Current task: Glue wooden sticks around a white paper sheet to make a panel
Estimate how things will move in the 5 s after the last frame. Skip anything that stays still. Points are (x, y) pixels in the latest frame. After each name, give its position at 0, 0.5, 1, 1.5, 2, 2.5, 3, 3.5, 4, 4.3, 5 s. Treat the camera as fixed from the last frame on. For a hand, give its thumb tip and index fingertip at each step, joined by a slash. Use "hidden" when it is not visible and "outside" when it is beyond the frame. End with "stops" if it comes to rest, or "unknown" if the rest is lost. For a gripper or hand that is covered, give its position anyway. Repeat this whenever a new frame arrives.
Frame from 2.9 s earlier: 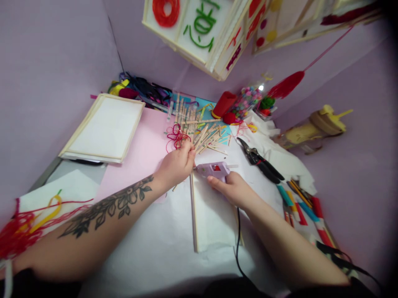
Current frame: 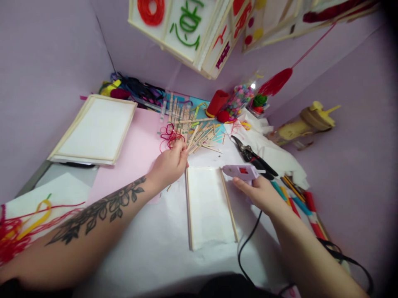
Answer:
lilac hot glue gun: (244, 172) (250, 177) (248, 176) (252, 178) stops
short wooden stick: (192, 140) (192, 138) (207, 174) (207, 176) (208, 175) (203, 177) (204, 178) (204, 176) (207, 175) (207, 174) (205, 171)
left hand: (187, 152)/(187, 153) (186, 151)/(186, 152) (197, 173)/(194, 177) (198, 177)/(196, 182) (200, 177)/(197, 179) (197, 206)/(193, 179) (198, 206)/(192, 179) (198, 204)/(195, 176) (198, 204)/(197, 177) (199, 204)/(196, 173) (202, 206)/(196, 169)
right hand: (233, 178)/(239, 188) (239, 182)/(240, 186) (261, 187)/(255, 172) (218, 191)/(208, 177) (212, 193)/(206, 180) (212, 195)/(205, 178) (213, 194)/(209, 180) (213, 195)/(209, 177) (221, 186)/(219, 176) (221, 187)/(219, 173) (221, 187)/(217, 169)

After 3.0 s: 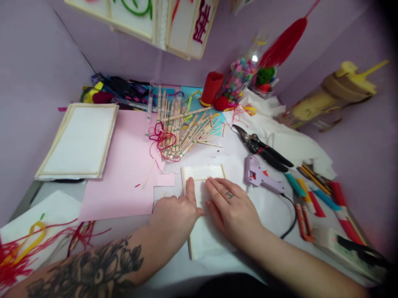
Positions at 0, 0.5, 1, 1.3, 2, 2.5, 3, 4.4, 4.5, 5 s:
short wooden stick: (201, 180) (201, 177) (205, 176) (204, 175) (203, 171) (200, 170) (199, 168) (199, 163) stops
left hand: (197, 211)/(189, 181) (196, 209)/(192, 178) (197, 210)/(194, 179) (198, 210)/(193, 175) (200, 212)/(192, 170) (200, 211)/(189, 169) (200, 213)/(186, 169) (199, 211)/(187, 164) stops
right hand: (210, 199)/(205, 183) (211, 199)/(205, 179) (221, 188)/(218, 176) (222, 188)/(219, 172) (221, 188)/(216, 168) (222, 189)/(213, 168) (222, 188)/(212, 167) (220, 187)/(211, 163) stops

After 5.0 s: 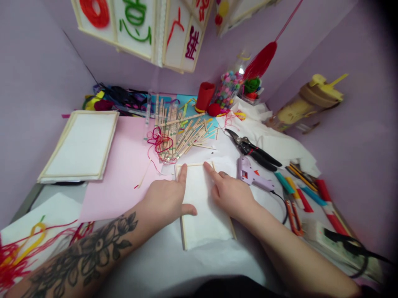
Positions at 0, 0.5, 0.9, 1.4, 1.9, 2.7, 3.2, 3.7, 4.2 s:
white paper panel with stick edges: (203, 204) (203, 204) (203, 204) (203, 204) (203, 204) (203, 204) (203, 203) (201, 206) (204, 188)
short wooden stick: (195, 165) (195, 165) (195, 165) (195, 165) (195, 165) (195, 166) (196, 165) (192, 164) (206, 146)
left hand: (195, 211)/(184, 165) (196, 211)/(183, 166) (196, 211)/(183, 166) (196, 211)/(184, 166) (196, 211)/(184, 167) (197, 207)/(183, 167) (188, 185)/(175, 165) (180, 178)/(171, 187) (179, 157)/(177, 149)
right hand: (215, 186)/(207, 164) (215, 185)/(206, 164) (215, 185)/(207, 163) (216, 186)/(207, 165) (216, 185)/(207, 164) (215, 186)/(207, 165) (219, 182)/(217, 171) (217, 180)/(218, 186) (228, 177)/(224, 172)

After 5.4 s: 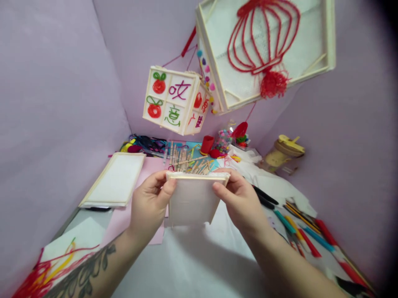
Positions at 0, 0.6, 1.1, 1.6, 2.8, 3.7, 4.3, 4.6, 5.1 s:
short wooden stick: (197, 177) (199, 179) (199, 181) (200, 182) (199, 184) stops
left hand: (175, 178)/(175, 177) (177, 178)/(176, 177) (179, 180)/(179, 180) (178, 182)/(178, 181) (182, 184)/(177, 184) (174, 185)/(176, 185) (174, 189)/(172, 175) (174, 190)/(164, 170) (172, 186)/(165, 174)
right hand: (212, 183)/(213, 176) (207, 183)/(208, 180) (206, 184)/(208, 182) (207, 185)/(208, 183) (206, 186)/(209, 184) (207, 190)/(209, 189) stops

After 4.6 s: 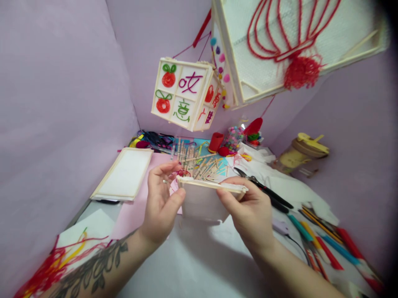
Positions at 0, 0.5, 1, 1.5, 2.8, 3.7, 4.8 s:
short wooden stick: (211, 185) (211, 186) (211, 186) (210, 186) (210, 189) (210, 186) (212, 176)
left hand: (183, 188)/(173, 167) (181, 184)/(174, 171) (182, 185)/(174, 171) (183, 185)/(174, 172) (180, 188)/(171, 172) (185, 186)/(172, 173) (174, 178)/(184, 176)
right hand: (219, 189)/(221, 189) (218, 189)/(220, 190) (218, 189)/(221, 190) (218, 189)/(221, 190) (218, 193)/(220, 192) (217, 189)/(220, 190) (221, 178)/(223, 179)

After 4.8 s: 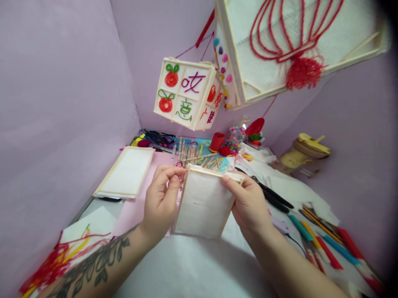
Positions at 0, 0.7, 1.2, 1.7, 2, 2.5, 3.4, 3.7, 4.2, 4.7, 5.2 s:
white paper panel with stick edges: (205, 203) (206, 203) (205, 203) (205, 203) (204, 207) (205, 206) (232, 251) stops
short wooden stick: (214, 174) (214, 174) (213, 174) (213, 174) (210, 179) (211, 178) (219, 202) stops
left hand: (177, 176)/(186, 174) (181, 179)/(183, 181) (174, 174)/(179, 181) (181, 175)/(176, 173) (194, 179)/(181, 162) (201, 192)/(177, 154) (203, 231)/(177, 207) (211, 223)/(192, 214) (210, 208)/(196, 205) (223, 219)/(219, 219) (222, 220)/(211, 225)
right hand: (223, 177)/(224, 177) (222, 177)/(224, 178) (222, 177)/(224, 177) (221, 177)/(223, 178) (218, 181)/(219, 180) (219, 180)/(221, 180) (232, 198)/(235, 193) (224, 227)/(221, 214) (215, 213)/(213, 219) (253, 221)/(251, 227) (243, 220)/(244, 225)

